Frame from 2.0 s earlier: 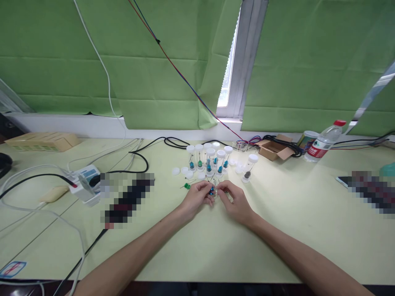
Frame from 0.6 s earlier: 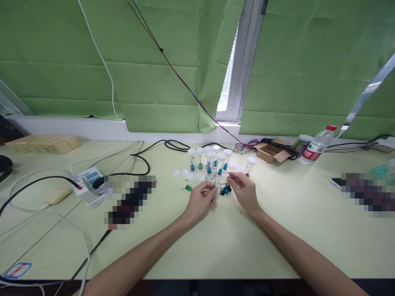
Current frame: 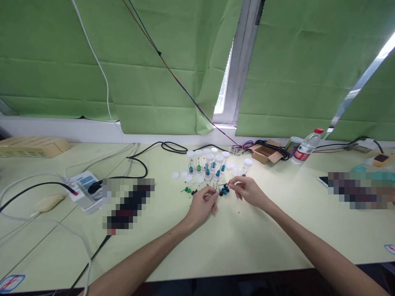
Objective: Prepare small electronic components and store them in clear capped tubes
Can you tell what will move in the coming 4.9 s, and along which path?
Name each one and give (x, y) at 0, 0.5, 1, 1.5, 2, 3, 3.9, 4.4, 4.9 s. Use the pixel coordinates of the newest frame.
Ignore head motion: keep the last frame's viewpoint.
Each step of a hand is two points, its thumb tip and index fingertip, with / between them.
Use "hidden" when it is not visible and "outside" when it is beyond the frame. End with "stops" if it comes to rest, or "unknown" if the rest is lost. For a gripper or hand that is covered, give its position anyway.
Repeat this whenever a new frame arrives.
small blue component with wire leads: (216, 192) (216, 191) (213, 194) (212, 195) (212, 196) (212, 197) (211, 193) (217, 200) (217, 201)
left hand: (219, 193)/(218, 196) (220, 193)/(218, 197) (214, 186)/(215, 193) (213, 186)/(213, 193) (214, 188)/(214, 195) (215, 189)/(214, 195) (213, 187)/(213, 192) (220, 192)/(220, 198) (220, 193)/(220, 201)
right hand: (229, 184)/(230, 189) (240, 210)/(243, 214) (240, 210)/(238, 216) (216, 183)/(219, 191) (215, 191)/(216, 198) (215, 192)/(216, 199) (221, 188)/(216, 187) (219, 186)/(217, 189) (218, 184)/(217, 188)

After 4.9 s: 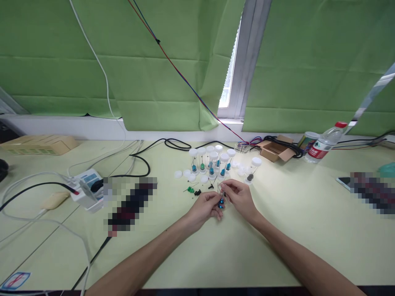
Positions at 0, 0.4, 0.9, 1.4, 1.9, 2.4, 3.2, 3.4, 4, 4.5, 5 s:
small blue component with wire leads: (220, 202) (221, 202) (222, 198) (220, 199) (220, 199) (219, 199) (216, 193) (216, 191) (211, 185) stops
left hand: (225, 194)/(225, 203) (227, 197)/(225, 200) (229, 201)/(225, 205) (227, 202)/(224, 206) (226, 201)/(226, 204) (222, 202)/(226, 203) (223, 192)/(221, 194) (222, 191)/(219, 191) (216, 187)/(213, 185) (216, 187)/(212, 184) (216, 189)/(214, 186)
right hand: (222, 185)/(221, 188) (225, 182)/(224, 184) (221, 187)/(219, 191) (220, 190)/(217, 193) (220, 191)/(216, 194) (222, 192)/(215, 195) (225, 190)/(219, 193) (225, 190)/(219, 192) (223, 188)/(219, 190) (223, 187)/(221, 191) (223, 185)/(225, 191)

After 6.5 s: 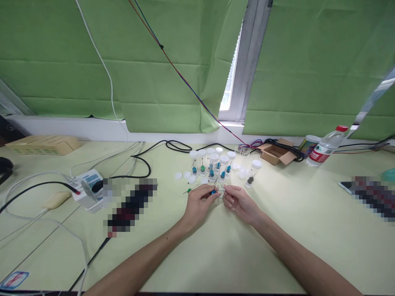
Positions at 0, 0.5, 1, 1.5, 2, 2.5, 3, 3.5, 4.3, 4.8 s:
left hand: (220, 193)/(219, 194) (217, 188)/(216, 191) (218, 188)/(217, 192) (218, 190)/(216, 192) (217, 187)/(216, 191) (215, 187)/(216, 189) (219, 189)/(218, 192) stops
right hand: (224, 186)/(228, 196) (225, 186)/(225, 185) (224, 185)/(227, 190) (224, 185)/(227, 193) (224, 185)/(224, 189) (223, 188)/(220, 186) (226, 184)/(227, 194) (225, 183)/(226, 195) (224, 186)/(224, 189) (224, 184)/(225, 196)

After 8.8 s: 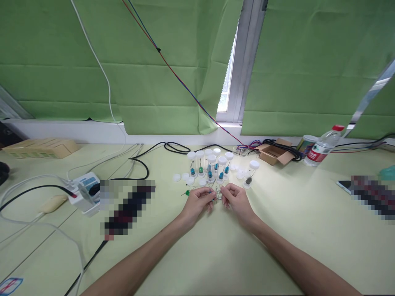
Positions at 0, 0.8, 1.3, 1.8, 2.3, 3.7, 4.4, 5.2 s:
right hand: (221, 186)/(224, 197) (222, 186)/(222, 193) (222, 186)/(221, 193) (222, 186)/(221, 189) (222, 187)/(220, 190) (221, 187)/(220, 191) (222, 185)/(221, 195) (224, 183)/(220, 195)

